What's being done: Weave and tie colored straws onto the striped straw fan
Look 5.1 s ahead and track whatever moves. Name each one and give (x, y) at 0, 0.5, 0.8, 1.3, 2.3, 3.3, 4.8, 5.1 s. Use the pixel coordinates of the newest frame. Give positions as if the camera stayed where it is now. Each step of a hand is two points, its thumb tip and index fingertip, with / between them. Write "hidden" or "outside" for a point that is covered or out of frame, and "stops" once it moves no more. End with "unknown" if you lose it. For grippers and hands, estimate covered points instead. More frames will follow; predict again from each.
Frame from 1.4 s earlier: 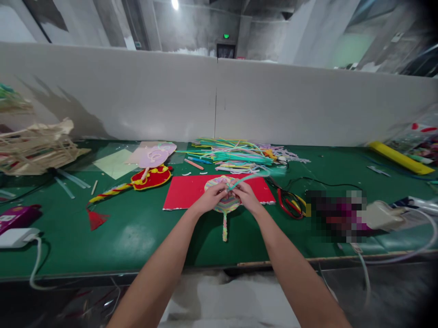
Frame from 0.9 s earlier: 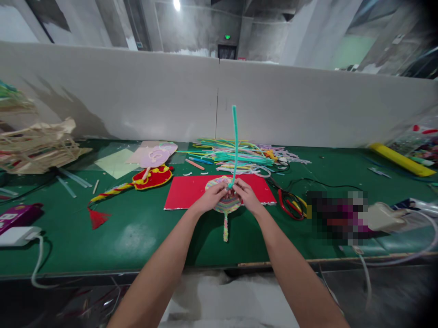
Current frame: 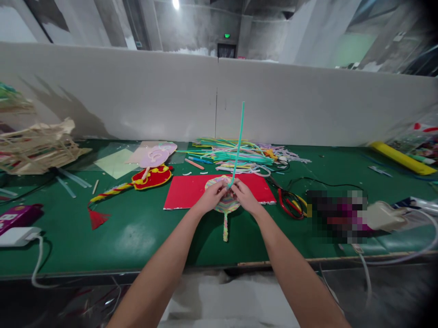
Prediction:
teal pipe-cleaner straw: (239, 146) (227, 146) (246, 145) (252, 147) (266, 188) (270, 170) (262, 204) (265, 191)
left hand: (229, 189)/(227, 193) (227, 188)/(228, 193) (228, 188)/(228, 193) (226, 187)/(225, 192) (223, 182)/(224, 183) stops

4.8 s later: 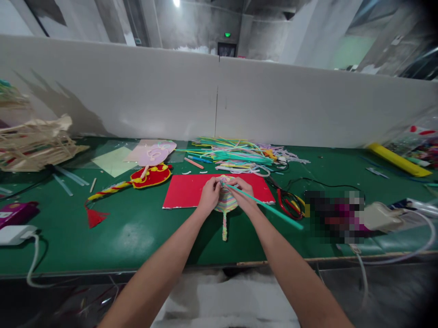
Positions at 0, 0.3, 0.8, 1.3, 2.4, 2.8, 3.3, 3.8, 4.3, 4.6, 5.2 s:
teal pipe-cleaner straw: (262, 204) (266, 191) (268, 176) (243, 214) (232, 235) (223, 239) (217, 229) (197, 216) (207, 237) (225, 235) (220, 244)
left hand: (221, 183)/(222, 186) (222, 181)/(222, 185) (225, 185)/(222, 190) (226, 186)/(223, 191) (229, 188)/(226, 191) (230, 192)/(228, 194) (228, 189)/(226, 192) (223, 183)/(227, 180) (226, 184)/(225, 189) (225, 184)/(227, 188) (227, 185)/(229, 190)

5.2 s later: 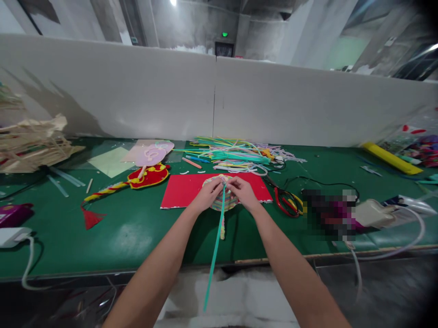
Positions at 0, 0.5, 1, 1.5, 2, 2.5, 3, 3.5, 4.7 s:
teal pipe-cleaner straw: (217, 242) (233, 244) (234, 239) (222, 241) (208, 240) (200, 218) (267, 217) (271, 185) (206, 163)
left hand: (224, 184)/(226, 189) (225, 184)/(227, 188) (224, 184)/(226, 188) (223, 183)/(224, 189) (226, 187)/(224, 192) (223, 187)/(228, 182) (229, 190)/(229, 194) (232, 191)/(227, 192) (222, 181)/(219, 181)
right hand: (227, 186)/(228, 186) (228, 184)/(228, 187) (227, 184)/(228, 188) (226, 186)/(226, 189) (227, 185)/(227, 190) (233, 179)/(233, 187) (228, 182)/(228, 188) (228, 183)/(230, 190) (225, 187)/(227, 194)

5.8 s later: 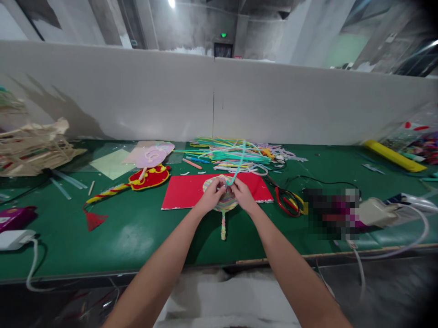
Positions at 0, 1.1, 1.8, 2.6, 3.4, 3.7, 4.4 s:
teal pipe-cleaner straw: (241, 162) (226, 156) (218, 159) (209, 151) (211, 159) (216, 155) (216, 161)

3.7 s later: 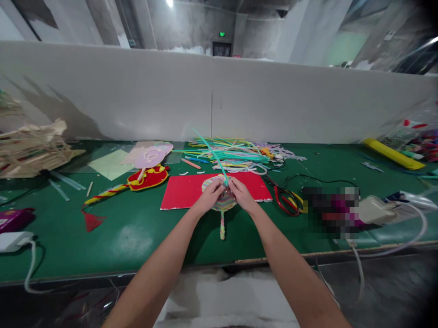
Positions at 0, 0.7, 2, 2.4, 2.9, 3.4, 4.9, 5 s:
teal pipe-cleaner straw: (214, 155) (215, 161) (206, 156) (207, 160) (200, 159) (198, 177) (207, 213) (207, 216)
left hand: (226, 186)/(223, 191) (224, 185)/(222, 190) (225, 185)/(224, 191) (225, 185)/(224, 190) (223, 184)/(225, 186) (221, 184)/(224, 180) (222, 185)/(226, 181) (223, 187)/(228, 184)

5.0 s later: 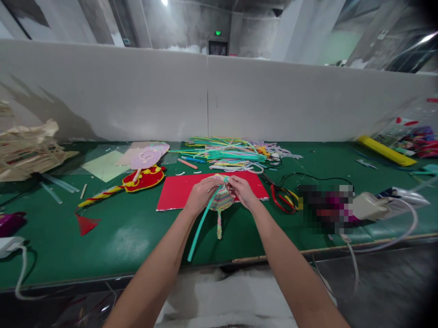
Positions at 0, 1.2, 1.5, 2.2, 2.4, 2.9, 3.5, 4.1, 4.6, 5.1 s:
teal pipe-cleaner straw: (203, 217) (198, 214) (200, 215) (249, 222) (245, 194) (208, 165) (237, 171) (233, 159) (229, 159) (237, 159)
left hand: (219, 187)/(224, 183) (216, 189)/(222, 184) (216, 189)/(222, 184) (226, 196)/(230, 197) (228, 195)/(223, 196) (220, 184)/(216, 184) (219, 183)/(219, 182) (220, 189)/(221, 190) (220, 190)/(220, 194) (222, 187)/(222, 191)
right hand: (228, 179)/(228, 185) (224, 181)/(225, 186) (226, 180)/(227, 186) (223, 186)/(224, 189) (223, 188)/(225, 191) (221, 192)/(220, 193) (224, 185)/(224, 187) (223, 185)/(224, 188) (224, 188)/(226, 192) (224, 186)/(224, 189)

